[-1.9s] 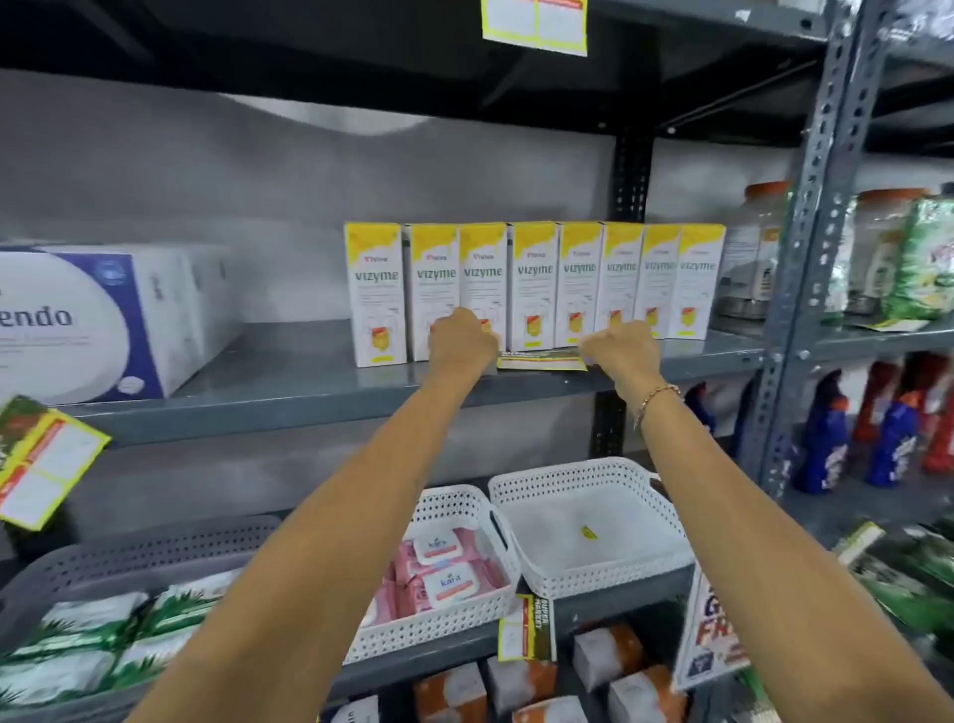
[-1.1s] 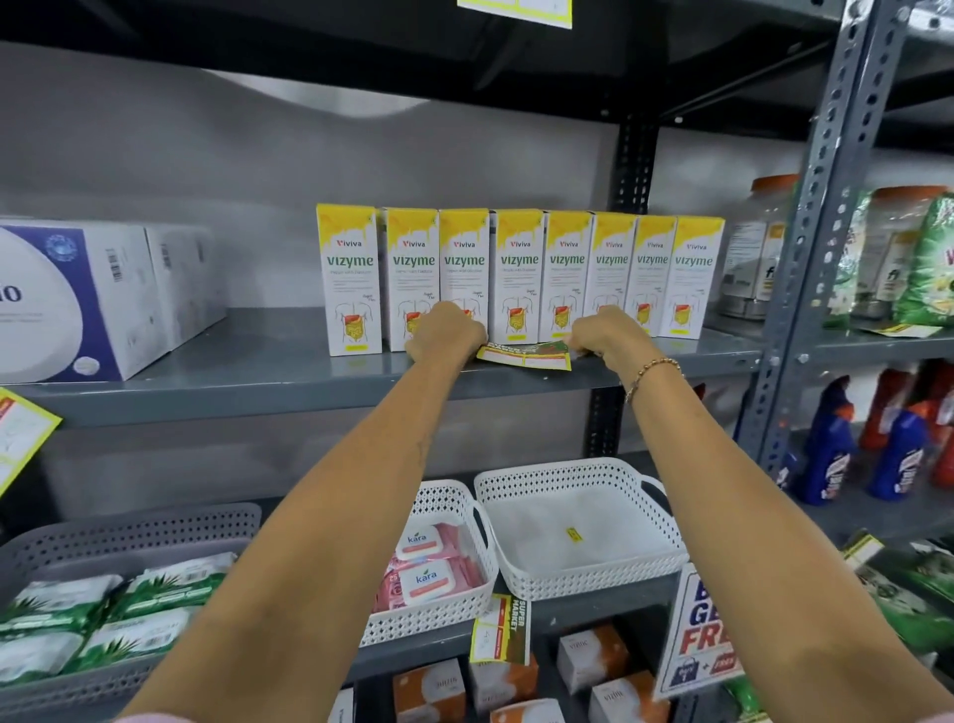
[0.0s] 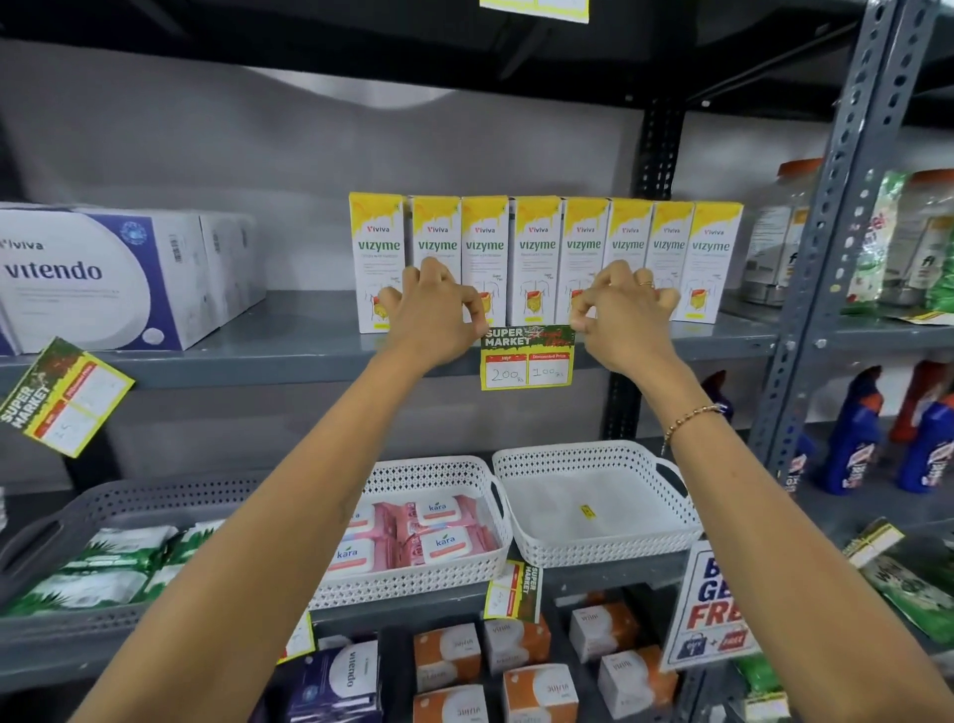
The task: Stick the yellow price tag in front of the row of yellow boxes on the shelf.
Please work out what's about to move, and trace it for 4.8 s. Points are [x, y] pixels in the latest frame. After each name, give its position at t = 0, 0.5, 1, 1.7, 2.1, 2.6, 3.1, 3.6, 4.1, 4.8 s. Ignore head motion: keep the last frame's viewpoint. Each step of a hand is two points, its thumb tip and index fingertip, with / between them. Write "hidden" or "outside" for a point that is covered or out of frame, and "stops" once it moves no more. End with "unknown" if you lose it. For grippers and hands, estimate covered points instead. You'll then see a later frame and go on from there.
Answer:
yellow price tag marked 200/100: [526, 358] [530, 372] stops
left hand: [482, 316]/[480, 314] [493, 335]/[486, 335] [489, 342]/[481, 344] [489, 340]/[484, 342] [495, 347]/[490, 348] [499, 350]/[492, 350] [495, 346]/[489, 346] [504, 352]/[495, 350] [541, 351]/[507, 346] [504, 351]/[505, 338]
right hand: [594, 324]/[576, 324] [615, 355]/[593, 351] [592, 354]/[587, 359] [589, 350]/[588, 360] [593, 354]/[591, 363] [592, 356]/[589, 361] [592, 355]/[589, 356] [588, 347]/[603, 334] [544, 347]/[568, 340] [575, 350]/[575, 339]

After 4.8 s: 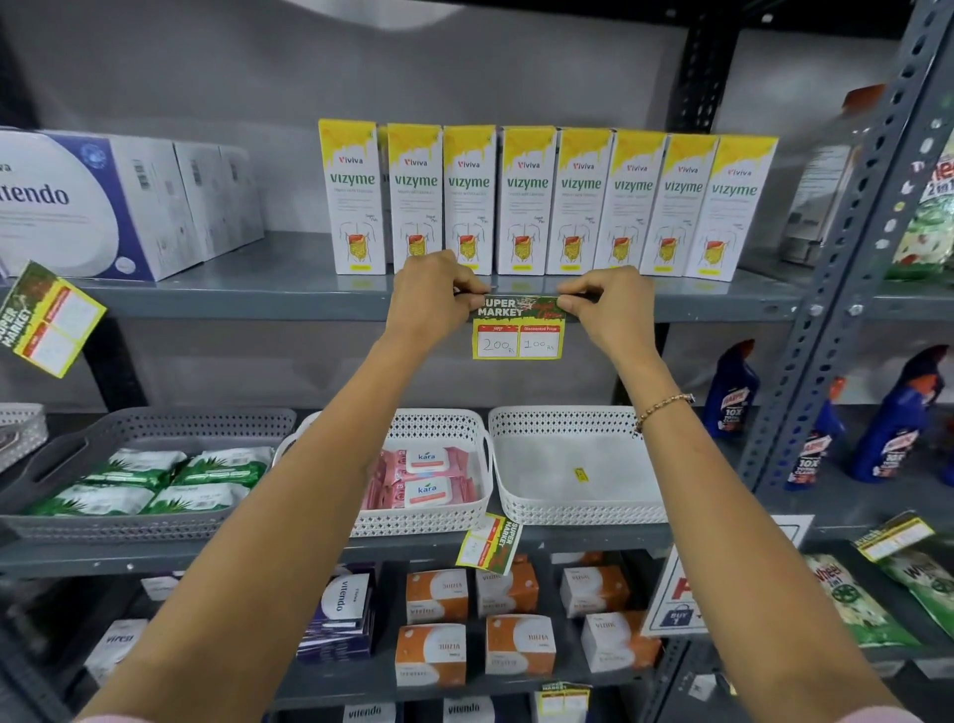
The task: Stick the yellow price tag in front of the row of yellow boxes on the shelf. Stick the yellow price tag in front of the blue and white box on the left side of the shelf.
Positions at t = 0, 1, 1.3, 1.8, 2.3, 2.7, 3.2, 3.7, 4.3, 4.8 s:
yellow price tag marked 200/100: [519, 328] [523, 329] [544, 337] stops
yellow price tag marked 350/200: [46, 319] [46, 319] [46, 319] [29, 317] [31, 320] [12, 326] outside stops
left hand: [478, 298]/[481, 285] [465, 291]/[468, 288] [367, 272]/[369, 273] outside outside outside outside outside outside outside
right hand: [558, 301]/[560, 290] [562, 289]/[558, 289] [395, 286]/[396, 286] [78, 265]/[68, 263] [21, 262]/[32, 263] [51, 272]/[57, 278] [34, 288]/[50, 288] [35, 287]/[47, 293] [65, 294]/[67, 295] [48, 285]/[66, 291]

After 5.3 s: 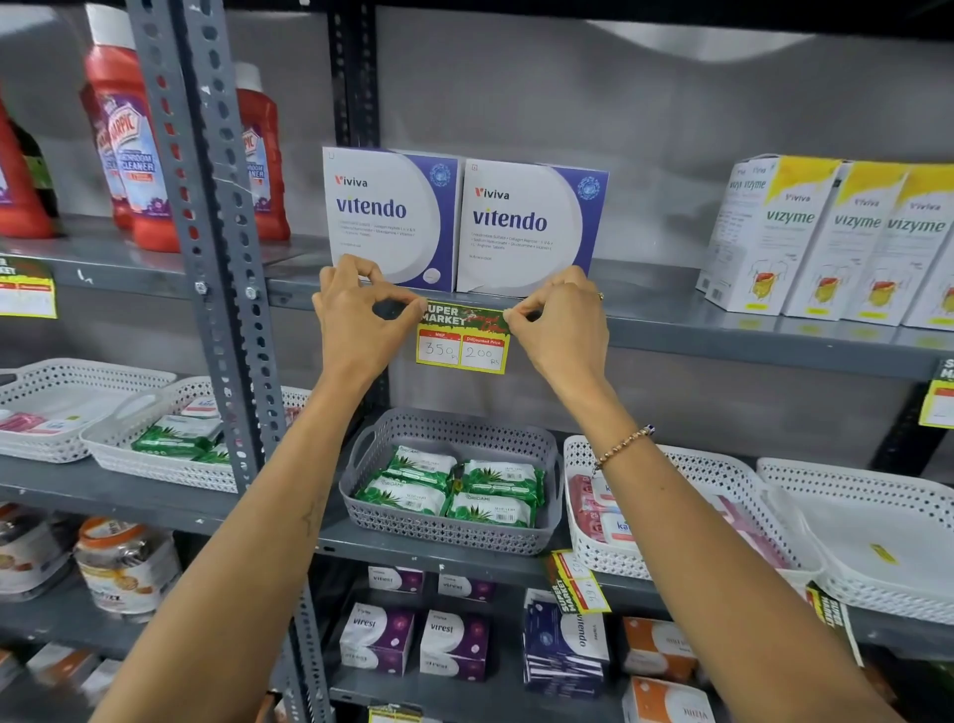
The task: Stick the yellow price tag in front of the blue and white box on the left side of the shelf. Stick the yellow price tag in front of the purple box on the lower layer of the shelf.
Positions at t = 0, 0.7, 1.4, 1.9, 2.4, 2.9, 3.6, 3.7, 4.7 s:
yellow price tag marked 99/50: [577, 583] [577, 583] [577, 583] [577, 583] [577, 583] [577, 583] [572, 581] [572, 580] [536, 608]
left hand: [426, 296]/[418, 292] [417, 296]/[412, 293] [419, 300]/[408, 303] [449, 297]/[440, 289] [425, 306]/[430, 289] [430, 303]/[422, 286] [558, 580]/[544, 618] [561, 594]/[551, 629] [497, 578]/[499, 582]
right hand: [516, 303]/[518, 313] [506, 305]/[509, 315] [506, 304]/[514, 304] [461, 292]/[476, 294] [495, 307]/[493, 299] [511, 330]/[504, 322] [620, 561]/[612, 557] [621, 566]/[613, 561] [550, 554]/[564, 563]

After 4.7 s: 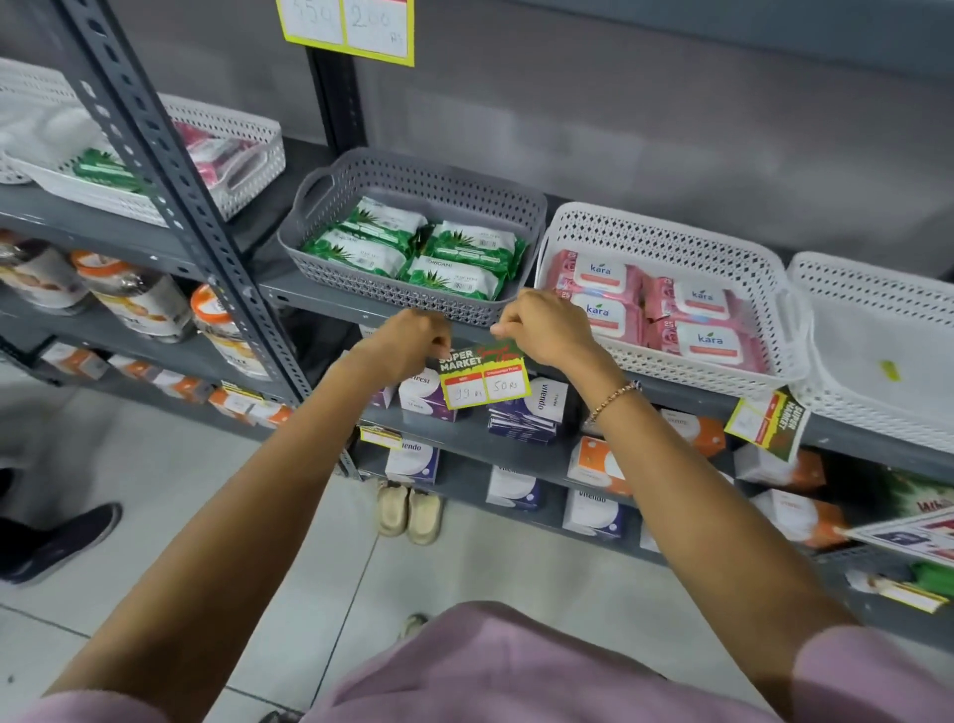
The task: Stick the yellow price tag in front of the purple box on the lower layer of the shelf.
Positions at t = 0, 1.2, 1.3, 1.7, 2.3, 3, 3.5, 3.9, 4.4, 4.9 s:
yellow price tag marked 99/50: [483, 376] [379, 358] [379, 359] [387, 345] [396, 349] [401, 342] [402, 341] [404, 340] stops
left hand: [435, 345]/[439, 349] [336, 330]/[344, 331] [331, 331]/[343, 333] [345, 322]/[346, 324] [351, 328]/[352, 330] [363, 318]/[355, 323] [362, 314]/[352, 314] [362, 323]/[351, 312] [388, 325]/[367, 326] [379, 325]/[361, 323]
right hand: [493, 328]/[507, 339] [424, 353]/[410, 356] [420, 351]/[408, 355] [425, 338]/[418, 347] [428, 340]/[429, 350] [426, 328]/[436, 338] [425, 329]/[436, 339] [423, 330]/[438, 339] [396, 328]/[423, 332] [410, 325]/[434, 340]

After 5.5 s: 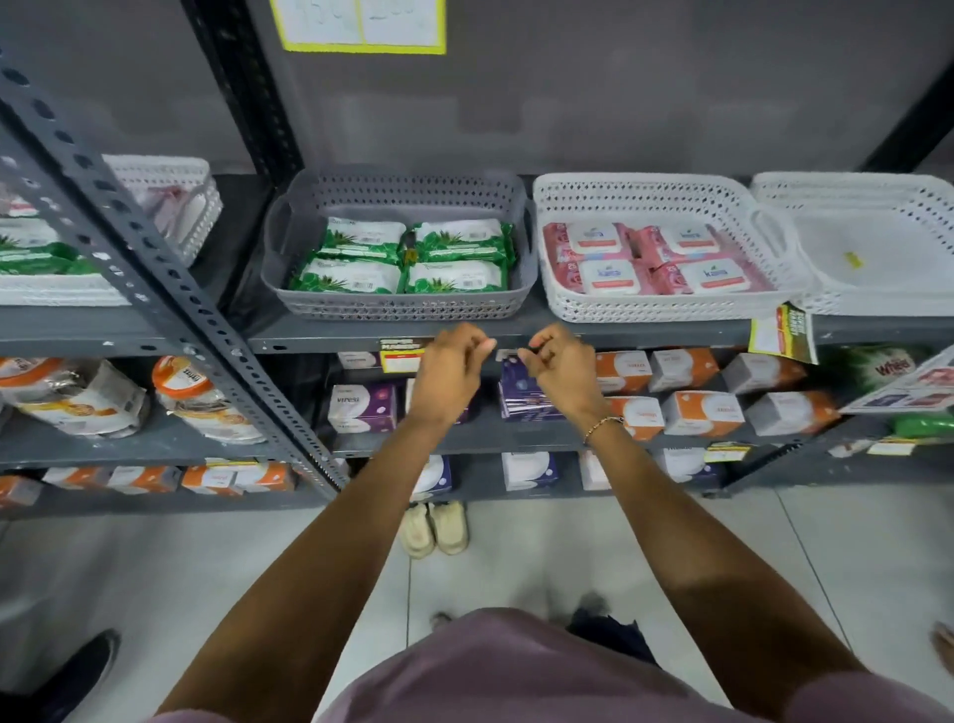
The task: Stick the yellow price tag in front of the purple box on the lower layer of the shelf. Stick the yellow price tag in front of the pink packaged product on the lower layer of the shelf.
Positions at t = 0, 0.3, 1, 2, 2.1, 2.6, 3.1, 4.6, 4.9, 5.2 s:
yellow supermarket price tag: [783, 332] [783, 332] [793, 333] [697, 365] [682, 361] [665, 369] [655, 382] [659, 360] stops
left hand: [489, 339]/[481, 348] [674, 338]/[669, 343] [769, 335]/[762, 341] [688, 339]/[672, 339] [671, 338]/[662, 339] [649, 349]/[641, 344] [619, 364]/[632, 368] [632, 347]/[626, 350] stops
right hand: [522, 353]/[533, 353] [710, 357]/[713, 356] [816, 357]/[817, 365] [737, 343]/[741, 352] [731, 341]/[728, 348] [710, 341]/[707, 347] [706, 372]/[700, 373] [709, 350]/[708, 352] stops

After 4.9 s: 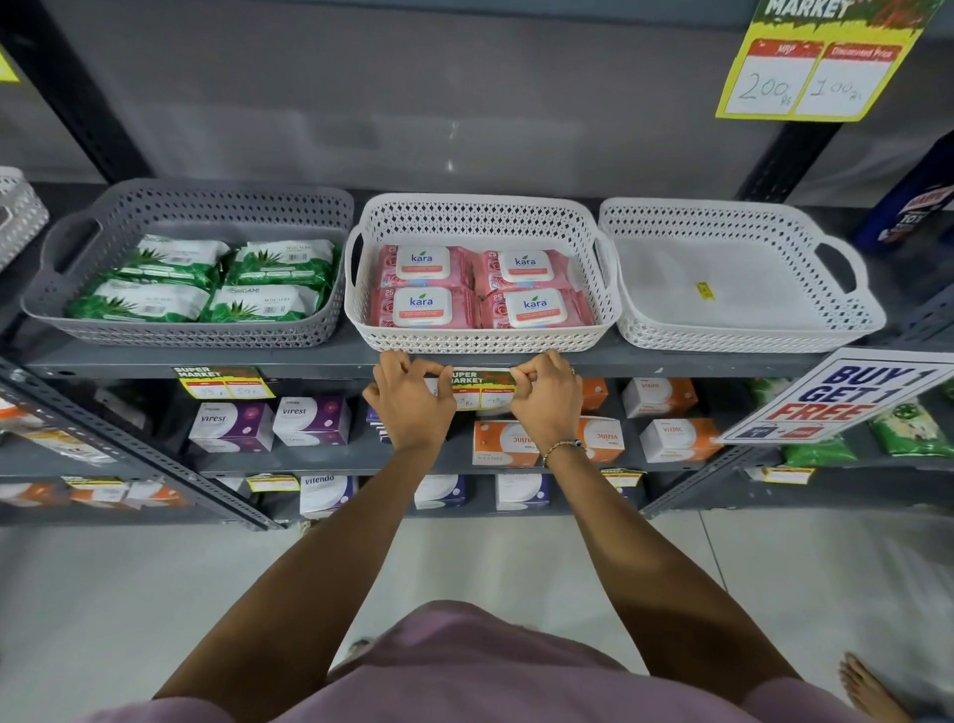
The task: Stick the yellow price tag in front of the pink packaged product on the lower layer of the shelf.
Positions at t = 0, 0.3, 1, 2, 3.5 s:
left hand: [446, 373]/[438, 382] [446, 372]/[437, 379] [446, 371]/[434, 382] [475, 372]/[447, 377] [463, 373]/[438, 378]
right hand: [526, 382]/[522, 383] [523, 376]/[524, 379] [518, 375]/[522, 379] [486, 367]/[511, 376] [481, 366]/[538, 366]

